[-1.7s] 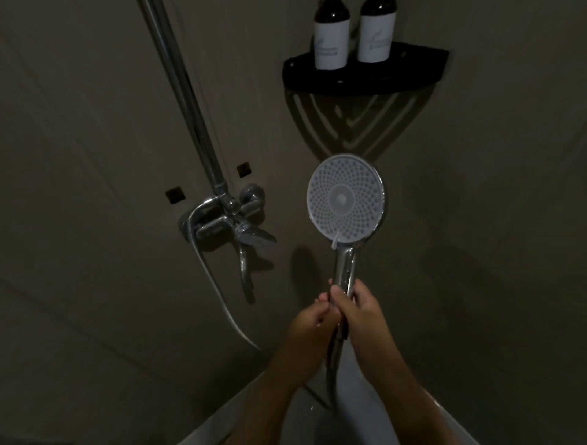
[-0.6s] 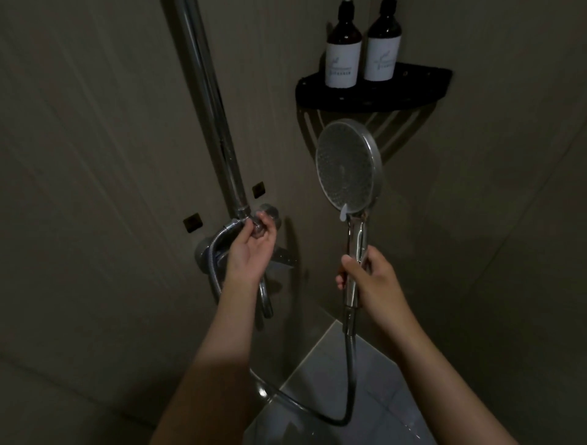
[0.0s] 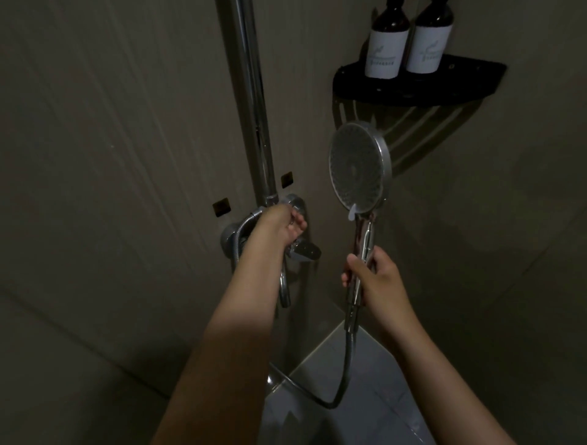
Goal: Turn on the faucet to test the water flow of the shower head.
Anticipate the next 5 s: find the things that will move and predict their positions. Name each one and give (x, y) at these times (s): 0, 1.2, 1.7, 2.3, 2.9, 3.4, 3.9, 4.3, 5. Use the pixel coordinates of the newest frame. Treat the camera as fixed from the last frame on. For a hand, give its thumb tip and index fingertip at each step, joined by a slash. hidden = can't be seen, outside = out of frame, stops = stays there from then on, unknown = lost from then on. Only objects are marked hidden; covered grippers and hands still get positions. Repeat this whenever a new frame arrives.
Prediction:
chrome handheld shower head: (363, 204) (392, 200) (387, 203) (400, 211) (437, 236) (448, 233) (443, 233) (443, 234) (451, 235)
left hand: (292, 211)/(296, 211) (285, 219)/(289, 213) (289, 211)/(293, 209) (304, 242)/(299, 252) (303, 239)/(301, 249) (300, 238)/(303, 247) (299, 238)/(303, 250) stops
right hand: (348, 255)/(345, 255) (376, 252)/(379, 256) (372, 251)/(371, 255) (384, 258)/(382, 261) (414, 275)/(415, 277) (420, 273)/(426, 280) (416, 272)/(421, 280) (417, 271)/(421, 277) (420, 270)/(423, 276)

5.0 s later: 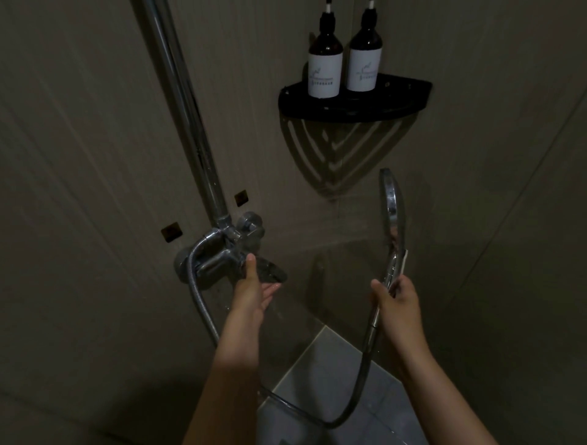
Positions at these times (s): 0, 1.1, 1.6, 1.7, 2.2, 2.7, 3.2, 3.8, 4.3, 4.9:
chrome handheld shower head: (396, 242) (417, 273) (451, 295) (464, 302) outside outside hidden hidden hidden hidden
white toothbrush with dark bristles: (404, 265) (412, 325) (438, 348) (453, 356) outside outside hidden hidden hidden hidden
left hand: (253, 254)/(263, 270) (356, 311)/(368, 312) (397, 351)/(402, 361) (409, 358)/(414, 368) (514, 432)/outside outside unknown
right hand: (372, 278)/(375, 284) (384, 309)/(391, 309) (401, 322)/(422, 320) (412, 328)/(434, 328) (523, 399)/(553, 402) outside unknown

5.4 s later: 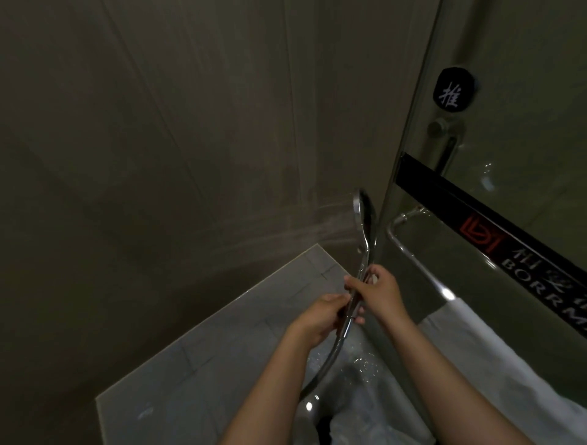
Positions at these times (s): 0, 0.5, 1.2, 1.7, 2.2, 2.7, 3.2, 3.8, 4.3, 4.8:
chrome handheld shower head: (368, 248) (363, 248) (295, 233) (195, 253) (35, 308) outside outside outside outside outside
white toothbrush with dark bristles: (374, 279) (370, 279) (305, 268) (209, 289) (62, 339) outside outside outside outside outside
left hand: (348, 296)/(363, 306) (343, 297)/(359, 306) (282, 293)/(295, 293) (195, 319)/(205, 317) (58, 376)/(64, 374) outside outside outside outside outside
right hand: (344, 279)/(358, 278) (343, 279)/(352, 277) (276, 273)/(286, 268) (180, 302)/(190, 295) (32, 362)/(40, 354) outside outside outside outside outside

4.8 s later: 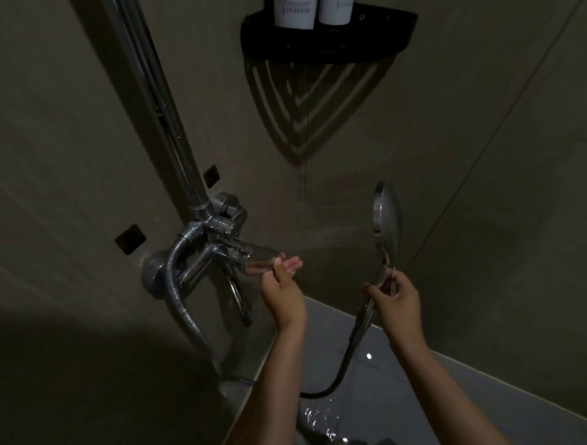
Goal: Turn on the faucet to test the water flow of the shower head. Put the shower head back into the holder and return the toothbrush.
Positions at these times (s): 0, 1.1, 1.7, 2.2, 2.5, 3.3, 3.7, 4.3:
chrome handheld shower head: (386, 253) (365, 245) (367, 241) (372, 209) (377, 166) outside hidden hidden
white toothbrush with dark bristles: (393, 285) (377, 270) (386, 278) (391, 246) (396, 212) hidden hidden hidden
left hand: (275, 261)/(288, 256) (274, 258)/(283, 257) (366, 316)/(373, 314) (373, 289)/(381, 274) (376, 253)/(386, 245) outside outside unknown
right hand: (364, 285)/(371, 279) (350, 279)/(354, 267) (363, 281)/(360, 268) (369, 263)/(372, 248) (373, 235)/(372, 235) outside outside unknown

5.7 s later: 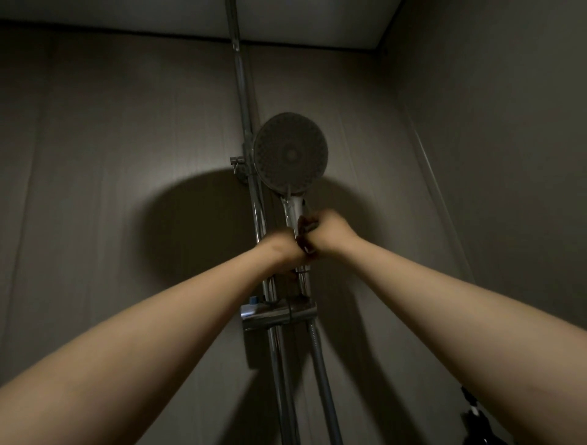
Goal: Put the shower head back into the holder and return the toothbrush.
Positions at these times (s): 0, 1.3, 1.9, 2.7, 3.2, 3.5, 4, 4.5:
chrome handheld shower head: (293, 191) (298, 210) (299, 214) hidden hidden hidden hidden hidden
white toothbrush with dark bristles: hidden (319, 241) (350, 279) outside outside outside outside outside
left hand: (317, 252)/(308, 255) (315, 271)/(306, 272) (322, 293)/(327, 295) outside outside outside outside outside
right hand: (302, 235)/(299, 231) (307, 254)/(307, 254) (358, 295)/(343, 303) outside outside outside outside outside

